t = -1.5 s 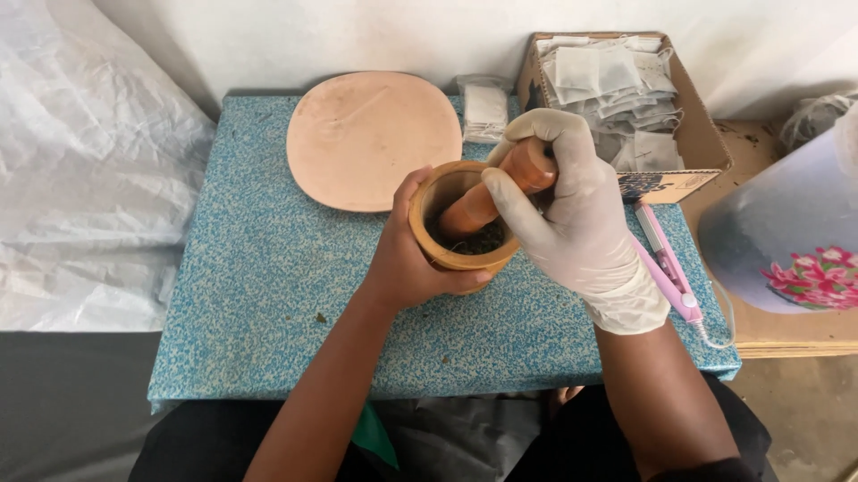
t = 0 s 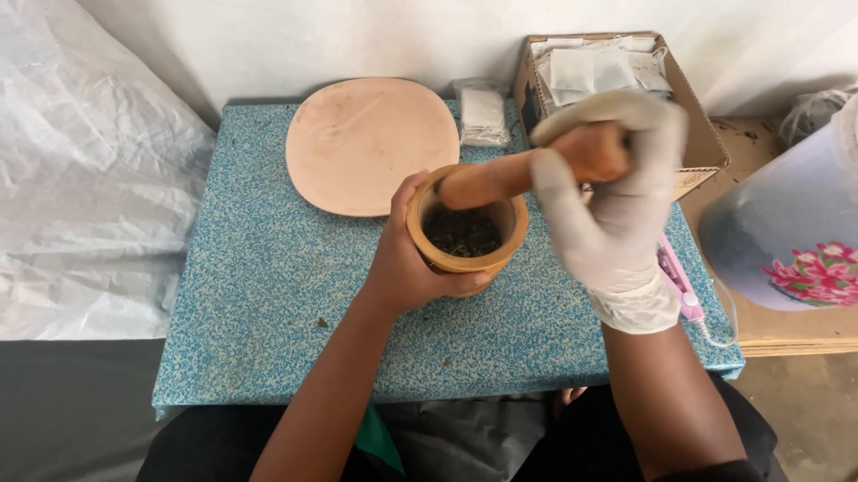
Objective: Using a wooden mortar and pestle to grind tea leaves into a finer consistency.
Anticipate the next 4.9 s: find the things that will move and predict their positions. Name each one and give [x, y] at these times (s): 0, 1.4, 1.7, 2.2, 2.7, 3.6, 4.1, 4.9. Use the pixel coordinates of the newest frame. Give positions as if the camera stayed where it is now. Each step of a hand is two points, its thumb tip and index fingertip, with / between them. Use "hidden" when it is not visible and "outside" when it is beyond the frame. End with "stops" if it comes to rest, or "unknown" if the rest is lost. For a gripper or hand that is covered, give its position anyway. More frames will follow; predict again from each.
wooden pestle: [536, 169] [546, 174] [506, 187] [537, 191] [515, 199] [551, 207] [513, 203] [525, 221]
right hand: [547, 149]/[583, 119] [552, 160]/[609, 125] [498, 184]/[533, 97] [513, 157]/[519, 170] [482, 171]/[490, 175] [548, 171]/[541, 175] [478, 180]/[478, 193] [478, 215]/[502, 198]

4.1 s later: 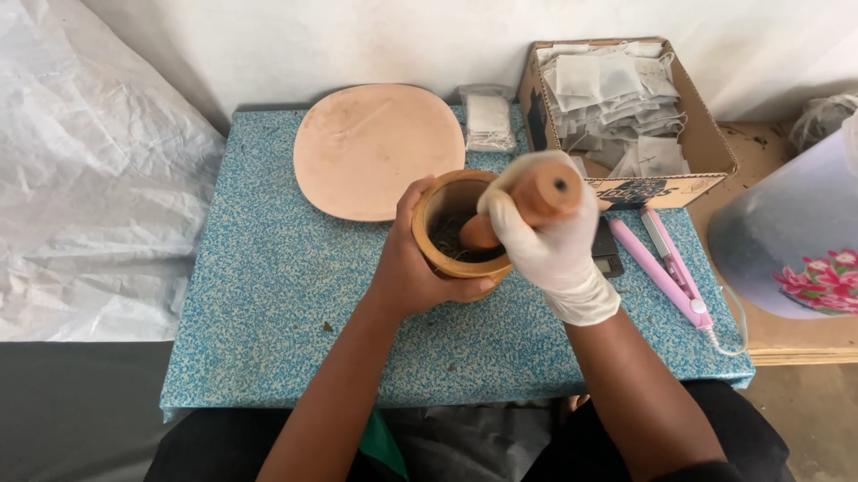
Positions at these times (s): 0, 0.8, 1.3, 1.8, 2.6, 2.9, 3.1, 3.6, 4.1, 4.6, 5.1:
wooden pestle: [519, 209] [530, 227] [518, 221] [507, 206] [508, 208] [544, 206] [512, 203] [510, 201] [522, 196] [506, 195] [511, 197]
right hand: [484, 186]/[484, 198] [483, 220]/[507, 203] [473, 204]/[483, 204] [476, 182]/[483, 189] [475, 185]/[476, 198] [529, 172]/[515, 194] [479, 182]/[479, 198] [479, 177]/[478, 199] [491, 172]/[494, 182] [478, 200]/[490, 172] [487, 203]/[492, 183]

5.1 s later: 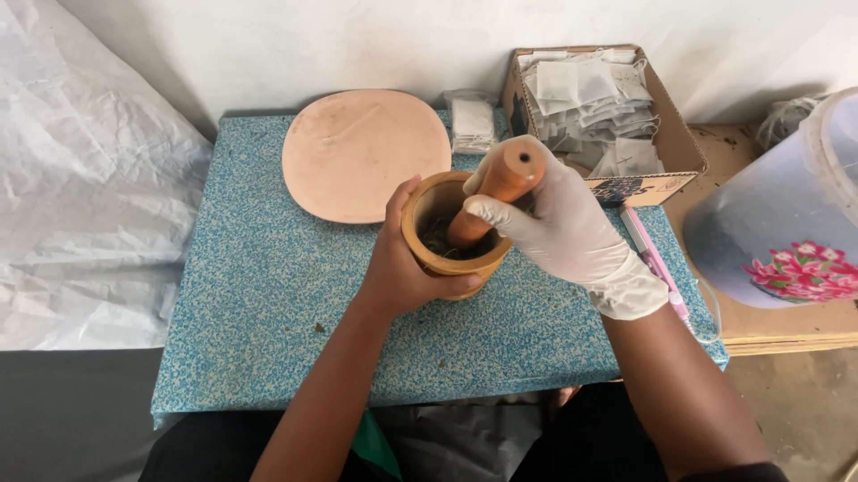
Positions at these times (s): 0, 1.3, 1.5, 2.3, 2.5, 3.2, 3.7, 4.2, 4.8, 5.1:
wooden pestle: [493, 195] [490, 194] [496, 197] [501, 199] [511, 195] [536, 189] [485, 206] [490, 205] [531, 200] [492, 197]
right hand: [471, 202]/[475, 183] [468, 189]/[471, 187] [471, 195]/[474, 187] [469, 209]/[479, 198] [474, 203]/[486, 186] [518, 195]/[527, 168] [455, 203]/[459, 201] [465, 193]/[462, 194] [496, 192]/[518, 171] [462, 190]/[466, 198]

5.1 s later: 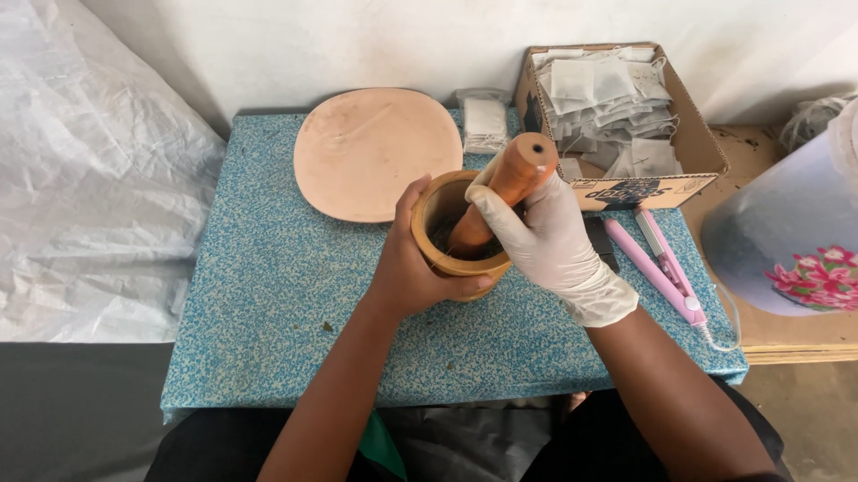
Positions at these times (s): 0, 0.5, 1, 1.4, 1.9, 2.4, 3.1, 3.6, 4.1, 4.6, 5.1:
wooden pestle: [501, 195] [493, 197] [503, 199] [526, 191] [514, 189] [481, 212] [524, 192] [580, 174] [490, 201] [486, 202] [500, 189]
right hand: [470, 189]/[474, 196] [462, 194]/[466, 194] [469, 199]/[470, 200] [483, 187]/[491, 176] [477, 192]/[486, 181] [453, 226]/[458, 218] [489, 198]/[485, 194] [564, 169]/[550, 171] [460, 212]/[462, 205] [457, 208]/[453, 204] [469, 184]/[470, 189]

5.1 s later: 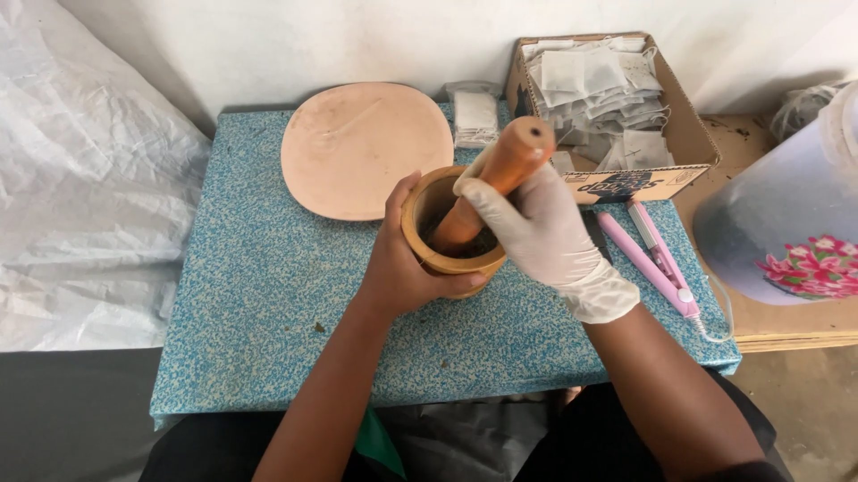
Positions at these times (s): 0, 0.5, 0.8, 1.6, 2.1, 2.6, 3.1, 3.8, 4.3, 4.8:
wooden pestle: [493, 186] [499, 181] [529, 161] [502, 175] [483, 187] [487, 183] [503, 178] [485, 182] [501, 179] [545, 157]
right hand: [462, 182]/[462, 186] [471, 177]/[473, 182] [501, 157]/[497, 153] [472, 173]/[472, 175] [457, 190]/[445, 191] [456, 195]/[450, 189] [475, 190]/[478, 194] [462, 194]/[470, 163] [478, 183]/[479, 172] [520, 160]/[512, 152]

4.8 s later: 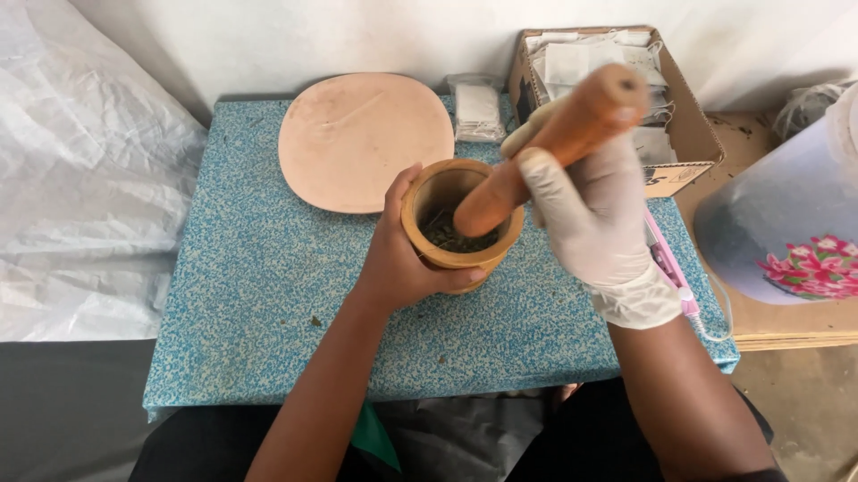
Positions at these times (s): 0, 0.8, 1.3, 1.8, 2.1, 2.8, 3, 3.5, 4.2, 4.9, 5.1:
wooden pestle: [550, 151] [488, 178] [482, 176] [500, 180] [497, 173] [522, 160] [491, 181] [508, 180] [498, 181] [518, 177] [546, 170]
right hand: [523, 153]/[515, 146] [466, 192]/[468, 170] [461, 197]/[474, 169] [480, 197]/[472, 181] [483, 185]/[469, 169] [505, 180]/[480, 164] [475, 198]/[460, 180] [479, 202]/[475, 180] [472, 197]/[471, 172] [502, 188]/[523, 134] [547, 163]/[657, 91]

